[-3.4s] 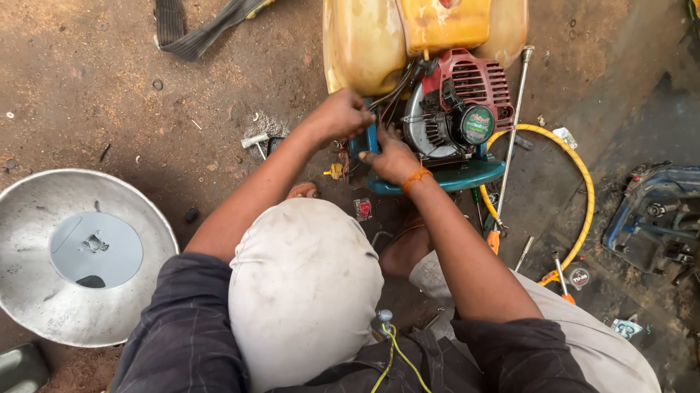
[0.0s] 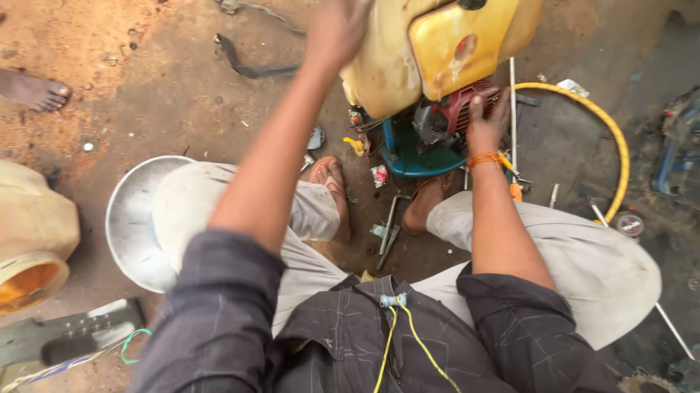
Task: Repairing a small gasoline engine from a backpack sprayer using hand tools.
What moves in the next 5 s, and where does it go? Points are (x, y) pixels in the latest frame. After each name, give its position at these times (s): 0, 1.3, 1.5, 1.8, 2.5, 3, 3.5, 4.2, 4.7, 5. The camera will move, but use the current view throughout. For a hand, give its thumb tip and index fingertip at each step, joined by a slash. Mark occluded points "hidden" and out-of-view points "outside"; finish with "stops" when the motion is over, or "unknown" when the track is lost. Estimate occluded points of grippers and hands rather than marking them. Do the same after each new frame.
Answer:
yellow backpack sprayer with engine: (432, 66) (418, 83) stops
metal carburetor with red lever: hidden (355, 146) (426, 179) (527, 187) (475, 174) (412, 197) (421, 180) (388, 183) (390, 193) (395, 192)
left hand: outside (358, 171)/(346, 148) (398, 207)/(408, 179) (403, 183)/(393, 165) (394, 165)/(402, 163) (386, 154)/(391, 156) (402, 140)/(401, 140) (399, 126)/(397, 130) (405, 129)/(406, 133) (406, 129)/(406, 134)
right hand: (473, 96)/(508, 85) (476, 123)/(482, 117) (420, 194)/(428, 169) (513, 195)/(529, 181) (469, 180)/(479, 168) (399, 208)/(409, 188) (405, 188)/(424, 172) (392, 198)/(403, 186) (380, 216)/(398, 186) (380, 210)/(413, 168)

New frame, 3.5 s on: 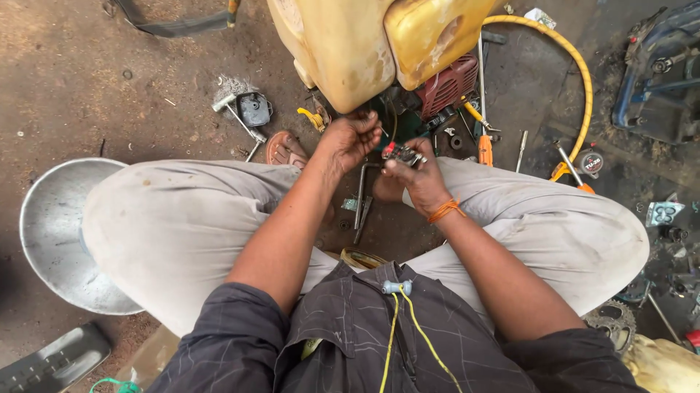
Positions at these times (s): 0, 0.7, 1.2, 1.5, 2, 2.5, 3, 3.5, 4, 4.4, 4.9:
metal carburetor with red lever: (402, 155) (370, 164) (374, 174) (380, 174) (411, 154) (406, 151) (397, 146) (401, 141) (403, 140) (401, 139) (400, 133)
left hand: (375, 116)/(374, 116) (370, 102)/(368, 107) (377, 104)/(378, 108) (377, 103)/(379, 108) (378, 107)/(379, 110) (379, 112)/(381, 114) (386, 118)/(383, 118) (381, 110)/(386, 115) stops
right hand: (388, 166)/(404, 146) (377, 179)/(386, 165) (368, 200)/(381, 166) (367, 195)/(394, 144) (394, 159)/(415, 137) (386, 158)/(398, 137) (377, 155)/(389, 133) (379, 151)/(390, 128) (383, 147)/(393, 127) (382, 146)/(392, 125) (387, 139)/(402, 125)

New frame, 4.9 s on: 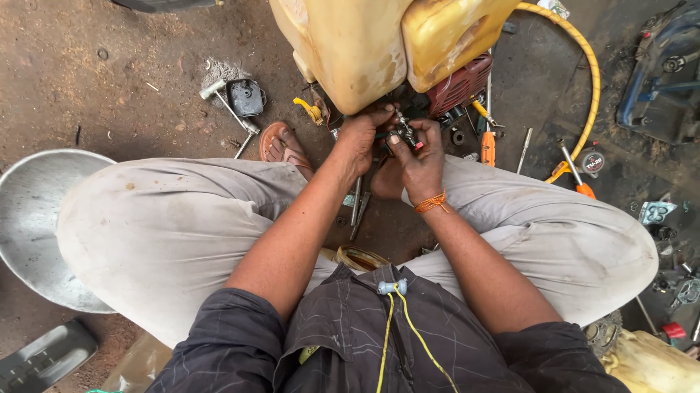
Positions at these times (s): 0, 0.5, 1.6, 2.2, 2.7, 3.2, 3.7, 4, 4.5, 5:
metal carburetor with red lever: (406, 132) (406, 127) (400, 122) stops
left hand: (391, 106)/(396, 109) (401, 137)/(407, 115) (404, 135)/(398, 106) (402, 135)/(400, 108) (401, 137)/(400, 111) (402, 134)/(396, 109) (403, 134)/(398, 110) (402, 129)/(398, 105) (395, 122)/(396, 105) (396, 122)/(394, 109)
right hand: (392, 139)/(408, 124) (395, 144)/(418, 121) (413, 128)/(416, 124) (412, 131)/(413, 122) (415, 130)/(413, 123) (413, 125)/(410, 119) (411, 124)/(407, 120) (414, 125)/(409, 120) (408, 134)/(408, 122) (408, 122)/(408, 125)

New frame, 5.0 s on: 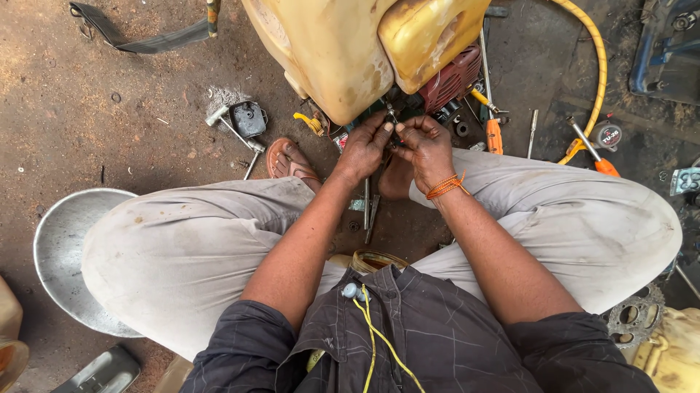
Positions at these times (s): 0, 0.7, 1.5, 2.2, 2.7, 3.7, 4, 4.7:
left hand: (391, 124)/(389, 111) (391, 127)/(390, 112) (393, 129)/(391, 115) (393, 133)/(393, 118) (392, 131)/(393, 117) (393, 127)/(393, 114) (391, 126)/(389, 113) (372, 124)/(381, 110)
right hand: (402, 124)/(402, 126) (401, 125)/(403, 123) (399, 129)/(400, 124) (400, 132)/(400, 127) (401, 131)/(397, 122) (405, 124)/(408, 124) (400, 126)/(403, 124) (390, 133)/(397, 113)

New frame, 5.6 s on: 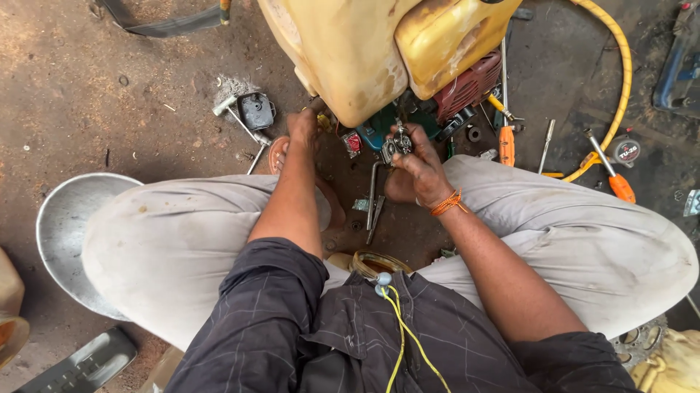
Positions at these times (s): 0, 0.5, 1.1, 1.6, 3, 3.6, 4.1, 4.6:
yellow throttle lever: (320, 118) (322, 116) (323, 115) hidden (325, 115) (318, 106) (312, 97) (297, 119)
left hand: (321, 98)/(321, 108) (326, 106)/(304, 104) (327, 92)/(327, 100) (330, 95)/(304, 96) (328, 94)/(333, 104) (329, 100)/(310, 105) (328, 98)/(308, 97) (329, 98)/(318, 112)
right hand: (399, 158)/(395, 129) (406, 145)/(395, 121) (386, 170)/(393, 123) (388, 171)/(395, 125) (387, 173)/(390, 123) stops

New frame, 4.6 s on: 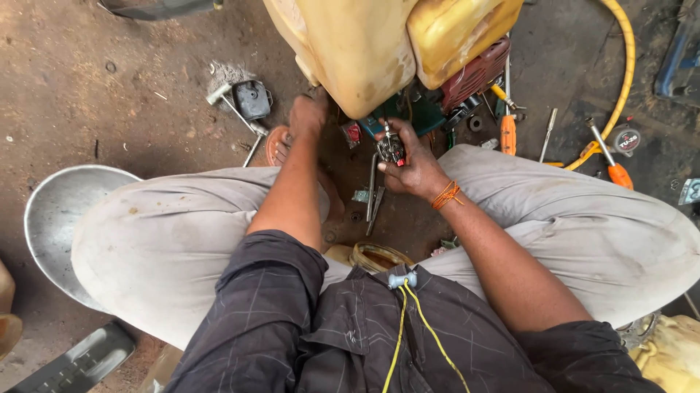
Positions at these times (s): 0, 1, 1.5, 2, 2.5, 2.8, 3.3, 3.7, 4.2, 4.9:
black plastic air filter housing: hidden (239, 237) (231, 243) (233, 233) (179, 264) (260, 331) (529, 91) (519, 118) (505, 207) (503, 256)
long thin screw: hidden hidden hidden hidden hidden outside (210, 257) (231, 217) (163, 254) (464, 337)
right hand: (380, 168)/(385, 120) (392, 149)/(391, 120) (400, 144)/(393, 124) (408, 140)/(400, 120) (437, 161)/(439, 144) (289, 312)/(254, 259) (588, 124)/(579, 115) (575, 146)/(557, 135) (515, 237)/(537, 216) (499, 286)/(514, 261)

